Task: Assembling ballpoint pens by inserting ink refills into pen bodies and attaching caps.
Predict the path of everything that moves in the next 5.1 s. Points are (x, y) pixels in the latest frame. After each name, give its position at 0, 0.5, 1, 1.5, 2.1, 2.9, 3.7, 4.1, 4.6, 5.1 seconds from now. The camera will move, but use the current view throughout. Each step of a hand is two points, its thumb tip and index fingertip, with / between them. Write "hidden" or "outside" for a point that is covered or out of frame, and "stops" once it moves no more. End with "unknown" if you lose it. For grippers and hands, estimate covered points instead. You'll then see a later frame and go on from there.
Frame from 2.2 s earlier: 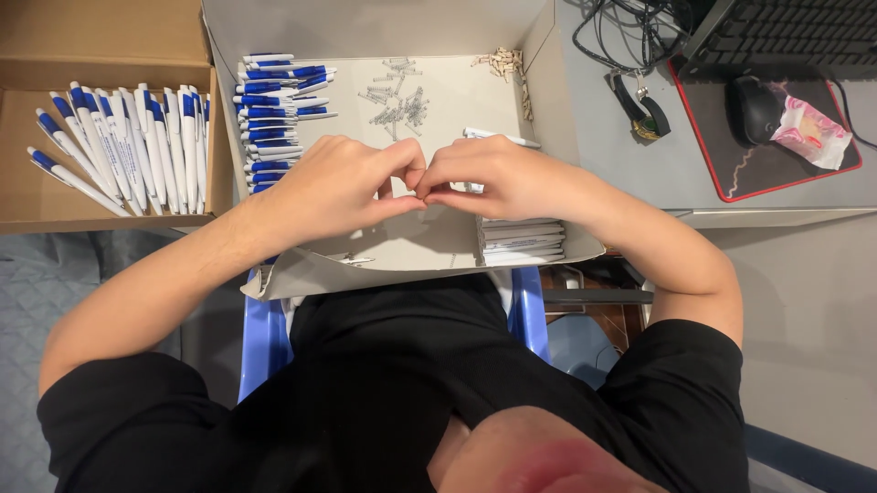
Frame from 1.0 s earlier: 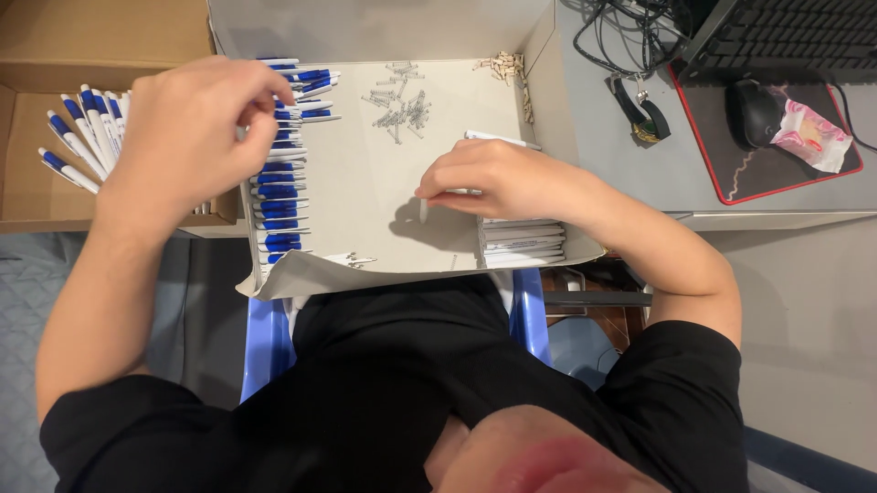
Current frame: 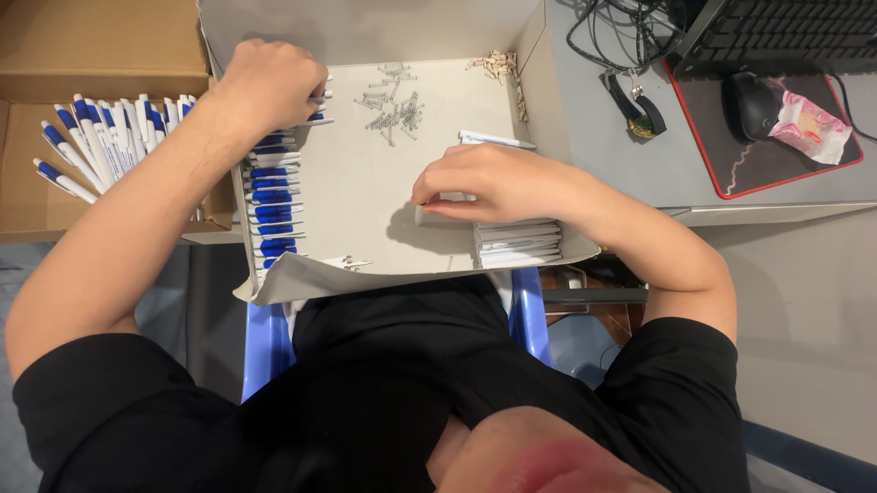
white pen barrel with refill: (419, 214) (419, 214) (422, 208) (439, 176) (457, 163) (466, 174) stops
blue and white pen cap: (321, 95) (325, 92) (326, 93) (326, 75) (378, 161) (391, 177) stops
left hand: (305, 98)/(306, 103) (309, 91)/(310, 99) (295, 83)/(313, 85) (316, 78)/(317, 67) (383, 167)/(385, 150) (393, 180)/(395, 165) stops
right hand: (430, 210)/(426, 209) (429, 213)/(419, 210) (429, 193)/(422, 194) (430, 177)/(418, 174) (430, 165)/(408, 152) (430, 181)/(419, 169) (429, 188)/(426, 178) stops

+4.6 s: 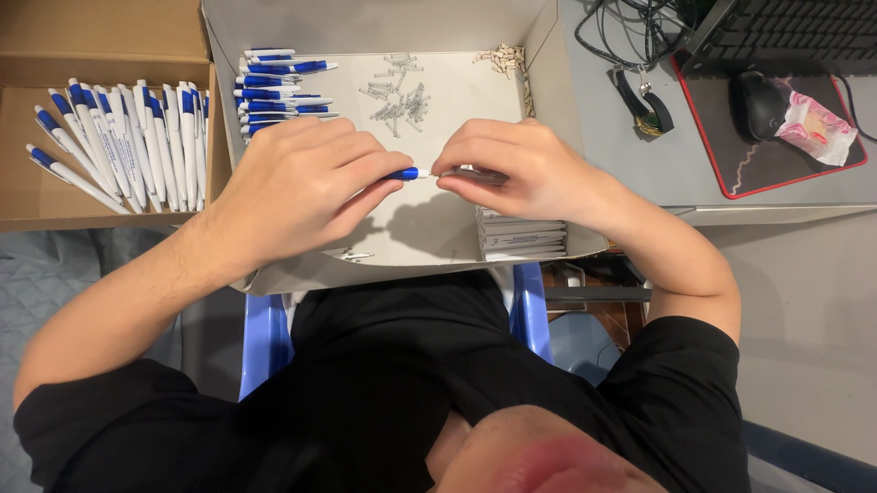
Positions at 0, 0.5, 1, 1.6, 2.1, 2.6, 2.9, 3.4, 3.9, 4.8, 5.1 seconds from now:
white pen barrel with refill: (478, 174) (480, 174) (504, 153) (498, 163) (500, 173) (494, 182) (491, 184) (491, 185) (490, 186) (471, 195) (466, 196)
blue and white pen cap: (403, 174) (404, 174) (383, 144) (392, 161) (410, 177) (416, 182) (418, 185) (417, 187) (417, 187) (413, 195) (412, 197)
left hand: (400, 178)/(400, 165) (403, 178)/(403, 165) (393, 151)/(393, 133) (386, 169)/(384, 152) (398, 186)/(405, 165) (405, 193)/(403, 172) (406, 198)/(406, 176) (404, 197)/(402, 179) (401, 198)/(401, 183) (407, 202)/(418, 185) (411, 205)/(422, 188)
right hand: (441, 179)/(436, 172) (440, 182)/(436, 175) (463, 153)/(464, 147) (457, 167)/(456, 158) (462, 175)/(456, 167) (453, 192)/(450, 181) (450, 189)/(447, 183) (452, 193)/(449, 183) (451, 192)/(449, 185) (443, 210)/(433, 185) (446, 206)/(455, 195)

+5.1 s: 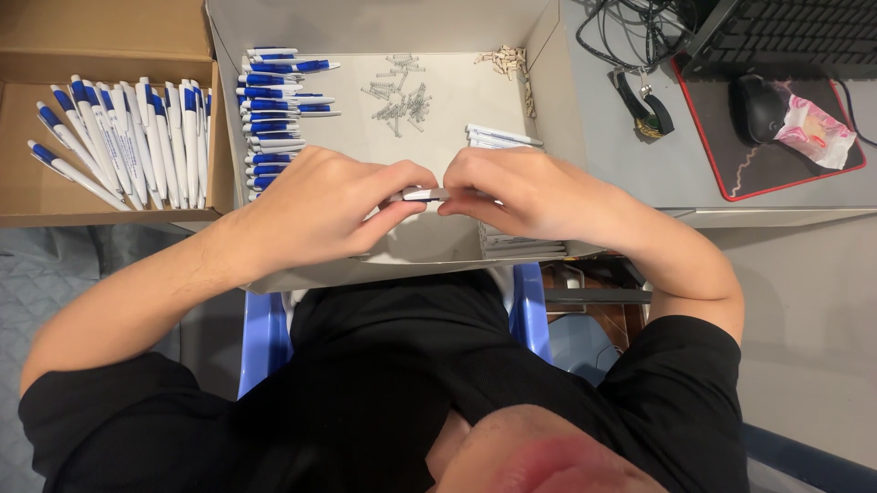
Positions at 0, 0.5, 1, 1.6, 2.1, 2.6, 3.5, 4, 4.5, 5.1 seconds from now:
blue and white pen cap: (415, 196) (417, 195) (421, 188) (405, 180) (402, 185) (404, 188) (394, 182) (389, 193) (390, 198) (392, 187)
left hand: (414, 204)/(425, 187) (422, 199)/(432, 178) (434, 198)/(426, 177) (410, 186)/(400, 178) (417, 197)/(416, 171) (421, 196)/(421, 172) (402, 188)/(405, 170) (372, 207)/(399, 185) (371, 211)/(391, 189) (372, 195)/(392, 182)
right hand: (449, 205)/(458, 195) (449, 205)/(462, 194) (453, 211)/(456, 170) (493, 188)/(472, 174) (504, 178)/(474, 180) (501, 182)/(479, 197) (507, 180)/(496, 193) (511, 178)/(508, 199) (509, 178)/(510, 209) (509, 172)/(514, 208)

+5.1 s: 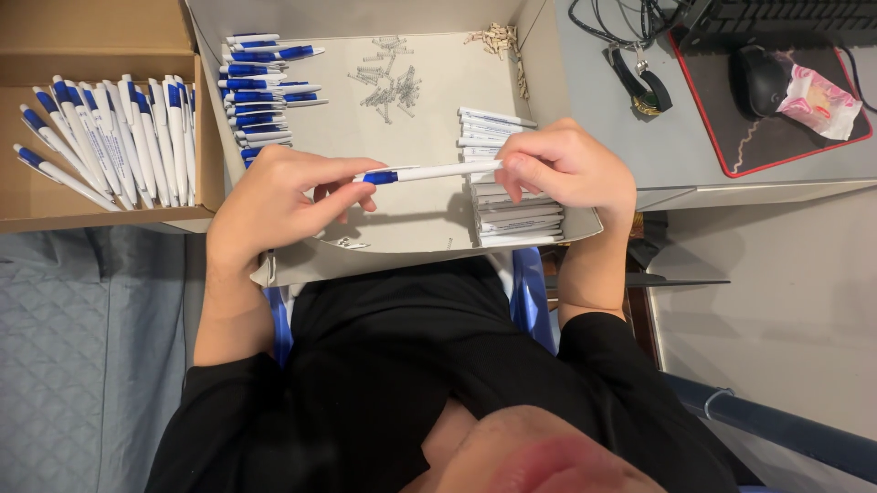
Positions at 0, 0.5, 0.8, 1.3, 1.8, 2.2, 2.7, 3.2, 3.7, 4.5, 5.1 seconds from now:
left hand: (362, 186)/(382, 172) (359, 185)/(378, 172) (365, 186)/(382, 175) (366, 187)/(380, 177) (368, 191)/(385, 177) (366, 186)/(381, 171) (367, 187)/(382, 173) (372, 198)/(390, 181) (379, 203)/(391, 186) (368, 181)/(379, 205) (371, 181)/(383, 199)
right hand: (502, 156)/(509, 193) (495, 171)/(483, 172) (494, 166)/(483, 181) (491, 164)/(498, 196) (494, 157)/(505, 202) (495, 153)/(495, 192) (487, 171)/(475, 176) (490, 165)/(481, 183) (491, 158)/(512, 205) (487, 166)/(478, 178) (488, 167)/(480, 184)

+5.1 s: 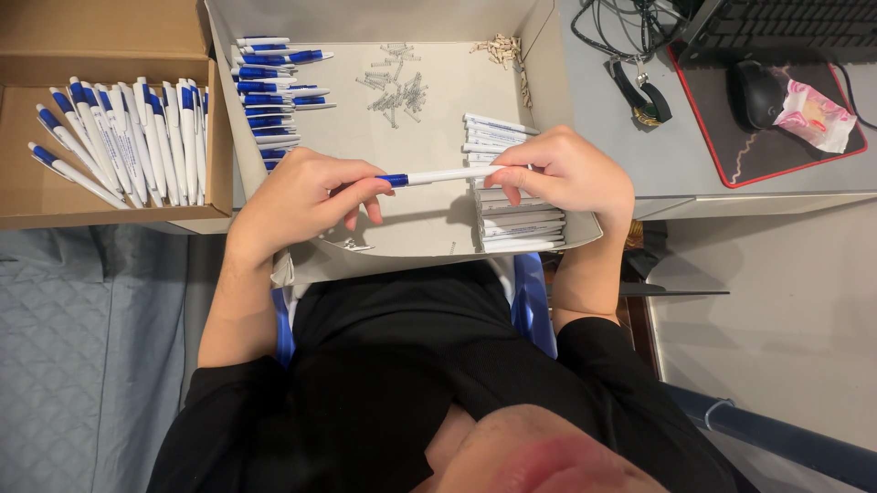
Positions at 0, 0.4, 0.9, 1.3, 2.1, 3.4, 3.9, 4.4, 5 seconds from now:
left hand: (379, 183)/(391, 201) (378, 185)/(393, 197) (381, 186)/(393, 198) (382, 188)/(396, 189) (383, 192)/(391, 171) (382, 188)/(396, 170) (386, 193)/(396, 170) (388, 198)/(396, 174) (389, 195)/(396, 180)
right hand: (494, 172)/(486, 188) (494, 166)/(509, 206) (499, 161)/(505, 205) (499, 161)/(504, 205) (496, 164)/(510, 208) (490, 179)/(485, 187) (488, 178)/(492, 197) (491, 173)/(500, 201) (495, 167)/(499, 197)

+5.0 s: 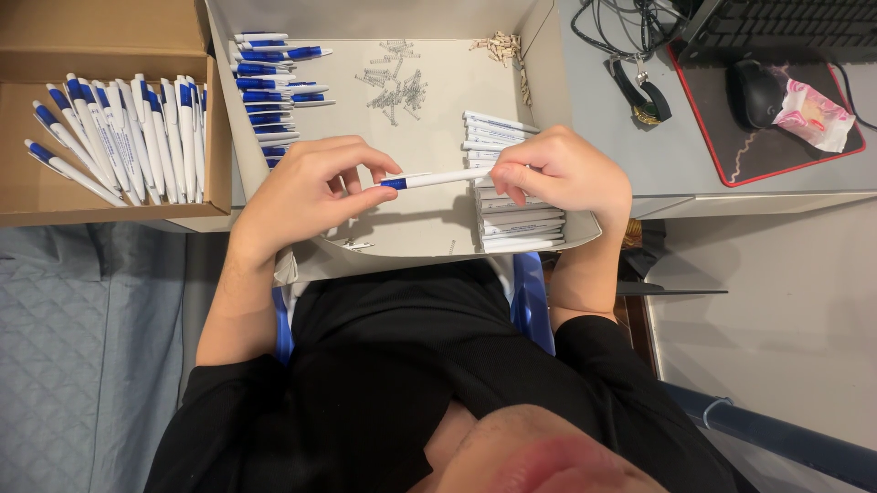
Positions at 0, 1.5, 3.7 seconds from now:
white pen barrel with refill: (458, 175) (66, 82) hidden
blue and white pen cap: (393, 183) (41, 35) hidden
left hand: (389, 193)/(396, 178) (55, 82)/(64, 83) (328, 189)/(330, 182)

